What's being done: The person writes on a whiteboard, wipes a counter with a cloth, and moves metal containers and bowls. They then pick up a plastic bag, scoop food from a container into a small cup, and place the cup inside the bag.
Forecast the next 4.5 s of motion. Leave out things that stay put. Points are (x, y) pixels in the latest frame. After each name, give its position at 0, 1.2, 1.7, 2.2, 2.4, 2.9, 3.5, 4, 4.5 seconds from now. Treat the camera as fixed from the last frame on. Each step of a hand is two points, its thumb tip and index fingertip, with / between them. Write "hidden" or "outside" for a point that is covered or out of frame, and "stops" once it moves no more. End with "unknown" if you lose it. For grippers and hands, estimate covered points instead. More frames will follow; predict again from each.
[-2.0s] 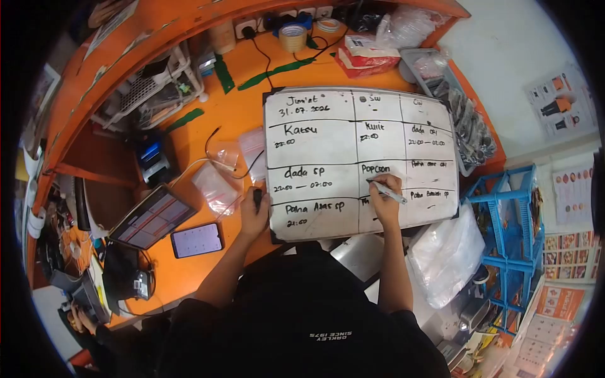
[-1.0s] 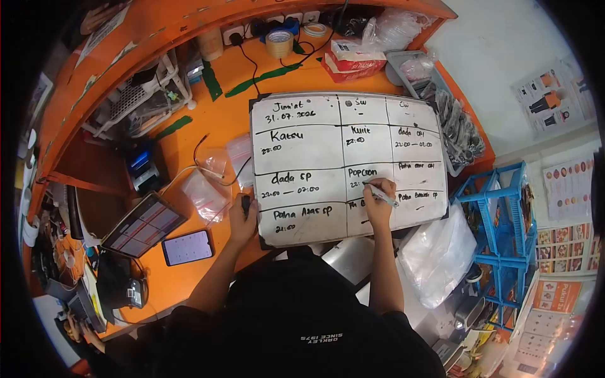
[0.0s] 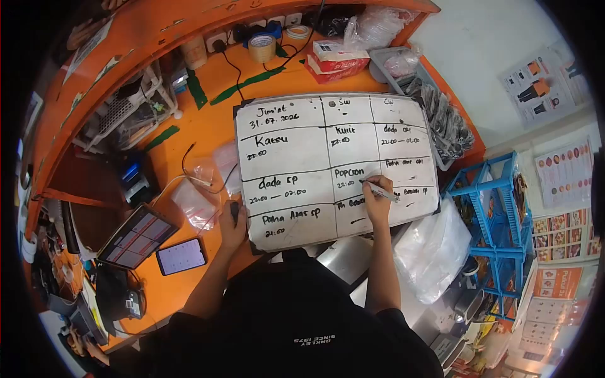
white marker pen: (380, 190) (388, 189) (391, 189) (395, 189) (409, 190) (414, 182) stops
right hand: (365, 184)/(368, 181) (374, 182)/(377, 179) (378, 181)/(382, 178) (381, 180)/(385, 179) (393, 177)/(396, 177) (398, 175)/(400, 174) (397, 177)/(400, 175) (402, 175)/(404, 174) (404, 174)/(407, 173)

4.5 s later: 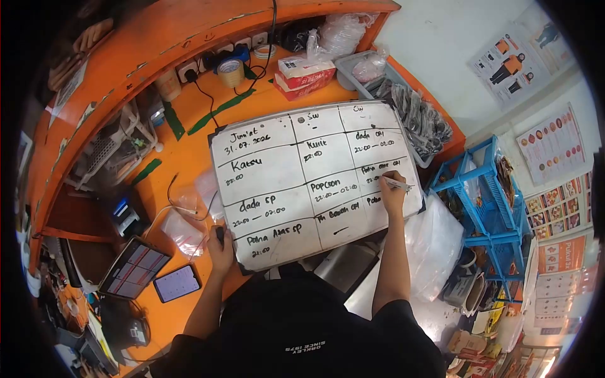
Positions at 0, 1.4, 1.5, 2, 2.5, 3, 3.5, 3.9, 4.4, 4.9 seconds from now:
whiteboard with handwritten grid: (318, 182) (320, 180) (321, 179) (320, 180) (322, 180) (322, 180) (320, 182) (309, 185) (303, 186) (302, 186)
white marker pen: (396, 183) (409, 180) (409, 179) (413, 179) (416, 180) (417, 180) (427, 196) (333, 249) (304, 255) (294, 259)
right hand: (381, 178)/(384, 177) (396, 176)/(399, 175) (397, 175)/(401, 174) (400, 175)/(402, 174) (403, 174)/(405, 172) (407, 172)/(409, 173) (418, 185)/(420, 186) (316, 241)/(319, 236) (289, 249)/(290, 244) (278, 252)/(280, 248)

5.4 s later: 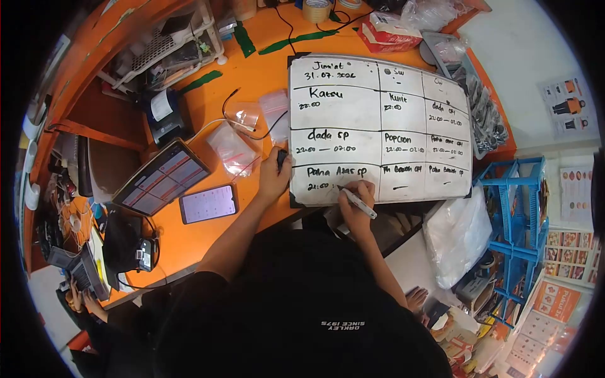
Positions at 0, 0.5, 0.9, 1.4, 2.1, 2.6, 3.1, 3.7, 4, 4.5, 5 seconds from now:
white marker pen: (358, 202) (350, 205) (349, 215) (356, 205) (351, 212) (345, 213) (347, 212) (352, 209) (334, 210) (367, 203) (367, 202)
right hand: (342, 191)/(345, 188) (338, 191)/(345, 173) (338, 198)/(343, 175) (342, 192)/(346, 189) (338, 199)/(344, 192) (333, 200)/(338, 190) (336, 198)/(341, 191) (337, 196)/(341, 191) (320, 199)/(322, 191) (352, 191)/(356, 188) (352, 190)/(356, 186)

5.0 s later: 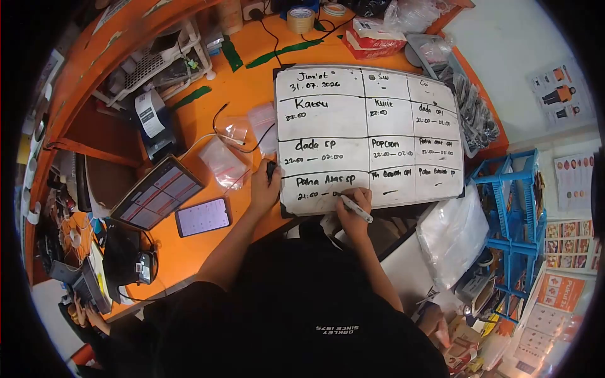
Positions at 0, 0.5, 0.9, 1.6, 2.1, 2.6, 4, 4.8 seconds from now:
whiteboard with handwritten grid: (371, 138) (370, 139) (370, 139) (372, 140) (372, 140) (372, 140) (443, 121) hidden
white marker pen: (356, 209) (361, 210) (363, 208) (358, 198) (332, 206) (315, 213) (274, 107) hidden
black marker cap: (270, 170) (270, 169) (270, 169) (297, 185) (287, 200) (282, 206) hidden hidden
left hand: (278, 165)/(273, 169) (279, 165)/(274, 169) (279, 165)/(274, 168) (311, 184)/(303, 184) (298, 202)/(293, 198) (296, 209)/(302, 202) (293, 114)/(294, 125) unknown
right hand: (341, 198)/(345, 194) (347, 198)/(350, 195) (350, 197)/(355, 195) (355, 185)/(336, 183) (322, 190)/(310, 192) (298, 198)/(294, 205) (505, 188)/(499, 185) (553, 213)/(553, 204)

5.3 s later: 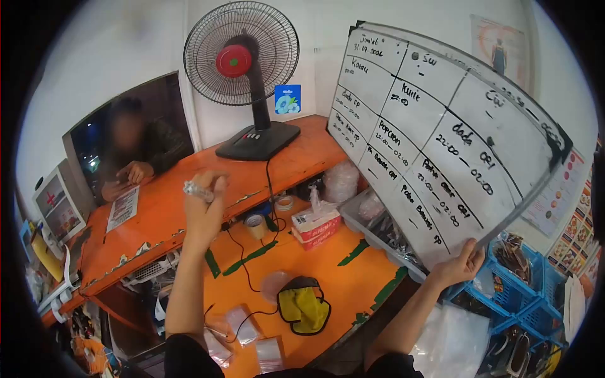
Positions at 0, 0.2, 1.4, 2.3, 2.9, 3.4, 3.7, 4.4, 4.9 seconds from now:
whiteboard with handwritten grid: (430, 142) (437, 154) (406, 108) (357, 153) stops
white marker pen: (199, 191) (209, 215) (232, 255) (216, 338) (249, 340) (278, 347) (272, 351) (208, 305) (259, 309)
yellow and grey cloth: (303, 306) (303, 306) (303, 306) (303, 306) (343, 311) (311, 310) (359, 285) (351, 302) (283, 338)
stack of small clear zip bags: (269, 356) (269, 356) (269, 356) (269, 356) (269, 356) (267, 354) (264, 354) (243, 316) (294, 284)
left hand: (222, 179)/(224, 175) (202, 222)/(201, 211) (222, 243)/(216, 242) (229, 344)/(233, 353) (251, 345)/(247, 348) (262, 348)/(263, 336) (259, 350)/(263, 340) (221, 311)/(223, 313) (261, 323)/(261, 305)
right hand: (473, 239)/(474, 237) (465, 238)/(470, 236) (453, 156)/(466, 157) (267, 330)/(269, 320) (360, 298)/(364, 292) (304, 314)/(311, 300) (358, 282)/(366, 276) (329, 304)/(328, 294) (286, 326)/(284, 322)

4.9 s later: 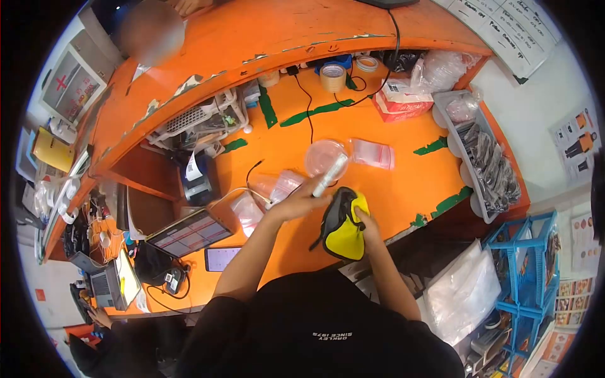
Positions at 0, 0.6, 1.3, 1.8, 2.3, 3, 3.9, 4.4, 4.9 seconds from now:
white marker pen: (330, 176) (312, 190) (333, 228) (371, 200) (325, 145) (342, 205) (294, 184) (308, 138) (324, 197)
yellow and grey cloth: (344, 224) (326, 241) (364, 238) (389, 220) (398, 203) (379, 221) (353, 210) (357, 208) (356, 185)
round clear plastic container: (325, 159) (325, 159) (325, 159) (325, 159) (325, 159) (325, 159) (325, 159) (324, 159) (309, 220)
left hand: (331, 196)/(332, 171) (311, 207)/(314, 197) (342, 256)/(330, 243) (373, 209)/(365, 202) (329, 150)/(329, 146) (335, 212)/(334, 207) (296, 190)/(290, 194) (314, 157)/(306, 156) (306, 210)/(315, 194)
right hand: (354, 207)/(348, 202) (354, 216)/(348, 215) (387, 196)/(375, 197) (419, 167)/(403, 172) (471, 173)/(467, 171) (424, 215)/(425, 215) (332, 209)/(353, 186) (349, 210)/(354, 189) (351, 182)/(356, 168)

